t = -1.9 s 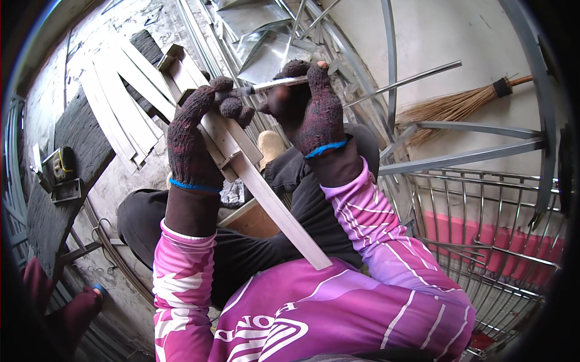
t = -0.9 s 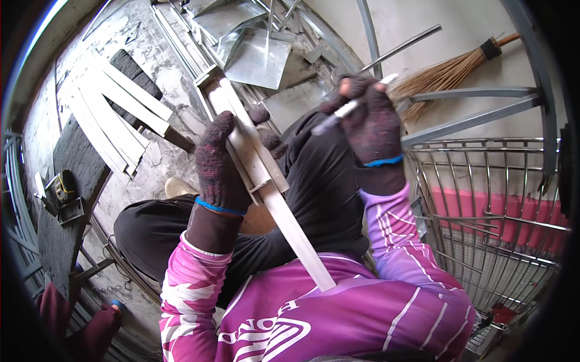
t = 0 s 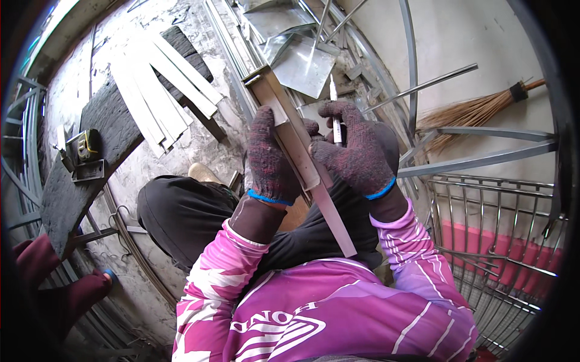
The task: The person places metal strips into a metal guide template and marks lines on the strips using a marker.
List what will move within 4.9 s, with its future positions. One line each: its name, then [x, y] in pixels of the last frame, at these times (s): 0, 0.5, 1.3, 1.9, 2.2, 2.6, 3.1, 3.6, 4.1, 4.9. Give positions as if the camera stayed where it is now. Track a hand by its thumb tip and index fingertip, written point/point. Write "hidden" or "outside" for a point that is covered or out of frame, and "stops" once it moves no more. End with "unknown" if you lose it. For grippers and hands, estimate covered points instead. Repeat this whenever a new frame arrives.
white marker with clear cap: [335, 116] [318, 136] [335, 177] [358, 124] [326, 127] [301, 139] [303, 143] [302, 140] [302, 139] [314, 165]
metal guide template: [288, 131] [277, 139] [238, 127] [283, 144] [273, 142] [264, 130] [259, 123] [260, 123] [258, 121] [235, 131]
flat metal strip: [317, 190] [311, 194] [284, 173] [306, 193] [300, 195] [311, 211] [313, 214] [314, 215] [312, 213] [281, 179]
left hand: [258, 111]/[299, 113] [286, 135]/[281, 126] [229, 109]/[228, 106] [291, 133]/[297, 134] [281, 135]/[289, 120] [294, 149]/[287, 134] [294, 150]/[284, 134] [291, 150]/[280, 131] [291, 148]/[280, 125] [225, 115]/[238, 107]
right hand: [317, 147]/[327, 116] [299, 164]/[311, 126] [323, 207]/[324, 179] [376, 132]/[352, 108] [290, 124]/[299, 96] [266, 135]/[274, 108] [261, 130]/[273, 112] [261, 126]/[272, 111] [261, 125]/[272, 110] [279, 160]/[284, 143]

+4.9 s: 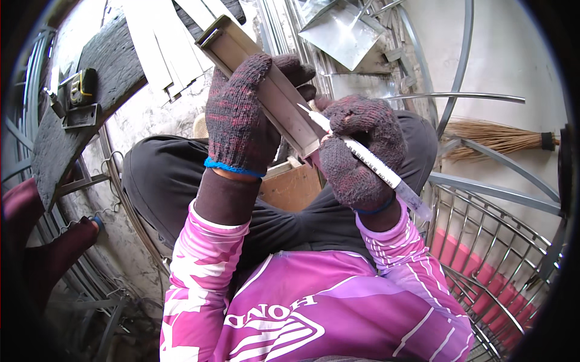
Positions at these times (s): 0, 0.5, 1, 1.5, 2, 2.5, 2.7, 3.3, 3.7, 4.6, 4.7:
white marker with clear cap: [364, 158] [333, 141] [445, 161] [444, 172] [454, 165] [408, 128] [411, 122] [423, 122] [446, 113] [374, 110] [375, 115]
metal guide template: [267, 89] [257, 82] [371, 110] [391, 135] [370, 133] [288, 142] [295, 133] [292, 133] [296, 135] [281, 140] [278, 141]
flat metal strip: [314, 161] [403, 167] [403, 125] [412, 145] [394, 142] [317, 134] [321, 130] [325, 132] [324, 133] [297, 138] [298, 137]
left hand: [258, 67]/[275, 59] [230, 59]/[273, 44] [325, 108]/[296, 42] [361, 154]/[362, 90] [324, 155]/[330, 117] [248, 159]/[232, 117] [260, 157]/[238, 118] [258, 155]/[237, 128] [261, 165]/[242, 134] [258, 165]/[231, 138] [257, 165]/[232, 139]
right hand: [319, 140]/[335, 122] [305, 109]/[310, 76] [425, 155]/[438, 125] [431, 172]/[438, 138] [438, 162]/[448, 134] [407, 127]/[399, 99] [406, 120]/[396, 91] [409, 122]/[413, 95] [427, 108]/[422, 77] [334, 134]/[325, 102] [333, 132]/[330, 106]

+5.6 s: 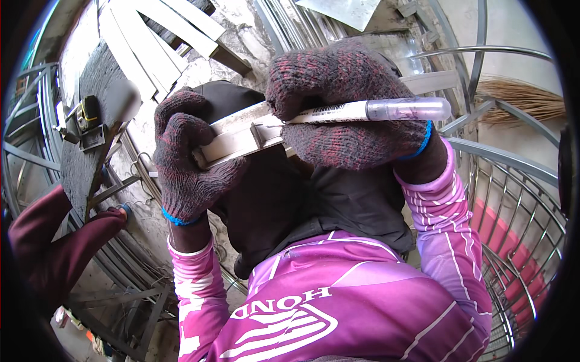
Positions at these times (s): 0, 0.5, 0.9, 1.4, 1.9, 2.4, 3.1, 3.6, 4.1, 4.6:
white marker with clear cap: [353, 112] [355, 114] [444, 77] [440, 107] [432, 107] [439, 106] [474, 89] hidden [373, 87] [450, 96]
metal guide template: [258, 131] [260, 130] [274, 121] [271, 116] [270, 115] [273, 115] [284, 124] [278, 129] [274, 133] [274, 133]
flat metal strip: [272, 129] [273, 129] [310, 112] [304, 109] [305, 107] [308, 105] [343, 80] hidden [228, 94] [293, 98]
left hand: [245, 156]/[206, 139] [247, 155]/[208, 137] [243, 155]/[206, 137] [241, 154]/[199, 139] [237, 149]/[200, 142] [242, 149]/[200, 140] [212, 146]/[197, 105] [216, 143]/[195, 97] [167, 113]/[193, 99] [162, 136]/[173, 130]
right hand: [302, 142]/[268, 83] [297, 138]/[263, 90] [413, 79]/[403, 50] [389, 114]/[391, 89] [386, 114]/[389, 94] [398, 114]/[395, 89] [442, 66]/[428, 62] unknown

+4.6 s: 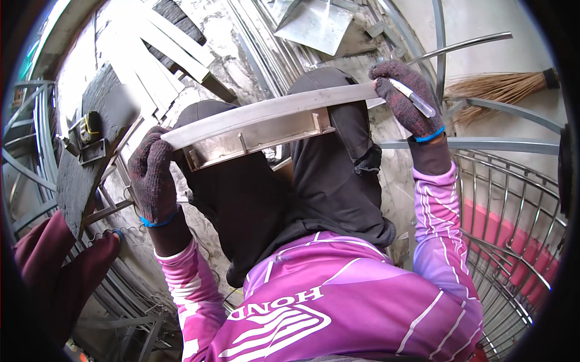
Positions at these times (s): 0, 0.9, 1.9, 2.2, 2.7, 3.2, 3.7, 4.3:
white marker with clear cap: [406, 93] [414, 107] [269, 153] [253, 153] [249, 161] [248, 160] [333, 131] [310, 145]
metal guide template: [256, 138] [255, 138] [242, 144] [218, 149] [213, 153] [211, 152] [251, 144] [246, 145]
flat metal strip: [270, 109] [292, 123] [231, 146] [339, 117] [345, 117] [348, 115] [271, 139] [255, 141]
left hand: [163, 143]/[171, 141] [224, 167]/[197, 139] [231, 163]/[204, 141] [228, 160]/[203, 139] [227, 163]/[203, 138] [228, 162]/[201, 139] [234, 163]/[201, 141] [232, 163]/[199, 145]
right hand: [382, 86]/[378, 77] [384, 96]/[380, 90] [247, 172]/[239, 147] [230, 173]/[218, 156] [223, 176]/[214, 159] [219, 173]/[210, 157] [291, 145]/[288, 124] [275, 157]/[277, 143]

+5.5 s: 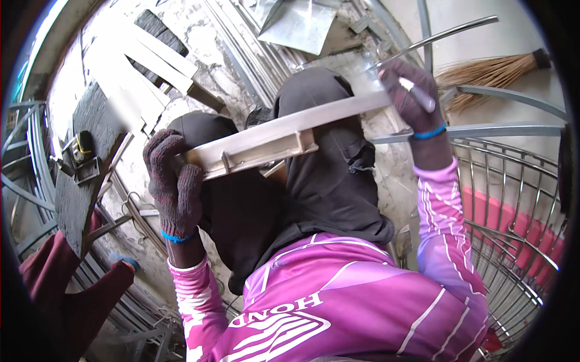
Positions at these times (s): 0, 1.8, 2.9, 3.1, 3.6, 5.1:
white marker with clear cap: [410, 89] [323, 42] [404, 25] [414, 20] [413, 75] [389, 88]
metal guide template: [252, 154] [232, 170] [232, 170] [232, 170] [246, 160] [261, 129]
flat metal strip: [285, 125] [81, 128] [93, 136] stops
flat metal strip: hidden hidden [105, 97] [205, 82] [296, 52] [286, 121]
left hand: [193, 168]/[181, 142] [107, 147]/[99, 147] [102, 174]/[109, 180] [133, 151]/[133, 153] [204, 187]/[178, 148] [230, 154]/[199, 123]
right hand: [382, 78]/[381, 71] [295, 41]/[287, 27] outside outside [382, 67]/[390, 55] [365, 93]/[369, 77]

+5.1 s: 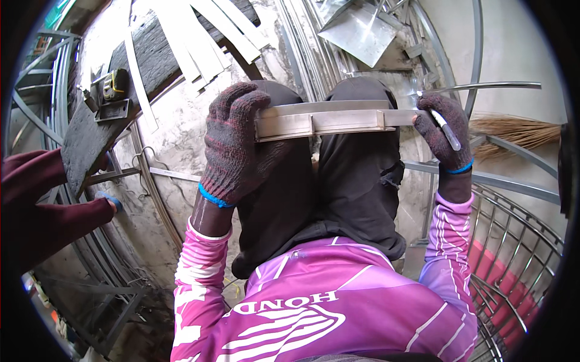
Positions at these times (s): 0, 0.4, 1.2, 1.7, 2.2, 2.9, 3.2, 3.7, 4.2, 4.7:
white marker with clear cap: [439, 119] [436, 121] [337, 110] [320, 125] [321, 131] [388, 103] [388, 118] [380, 125] [447, 106] [438, 142]
metal guide template: [322, 119] [317, 120] [283, 128] [268, 128] [265, 129] [305, 126] [302, 125] [299, 127] [311, 124] [310, 121]
flat metal strip: [344, 119] [340, 121] [287, 129] [410, 114] [409, 115] [331, 125] [318, 123] [313, 125] [339, 123] [335, 124]
left hand: [280, 135]/[263, 94] [278, 136]/[262, 109] [279, 140]/[253, 115] [280, 139]/[257, 114] [277, 140]/[256, 115] [279, 141]/[255, 115] [282, 140]/[256, 116] [279, 141]/[253, 118] stops
right hand: [417, 117]/[424, 104] [415, 118]/[422, 103] [311, 132]/[294, 99] [292, 143]/[283, 118] [287, 148]/[284, 129] [358, 118]/[356, 93] [357, 142]/[351, 113] [351, 144]/[347, 120] [434, 105]/[418, 81] [404, 147]/[406, 127]

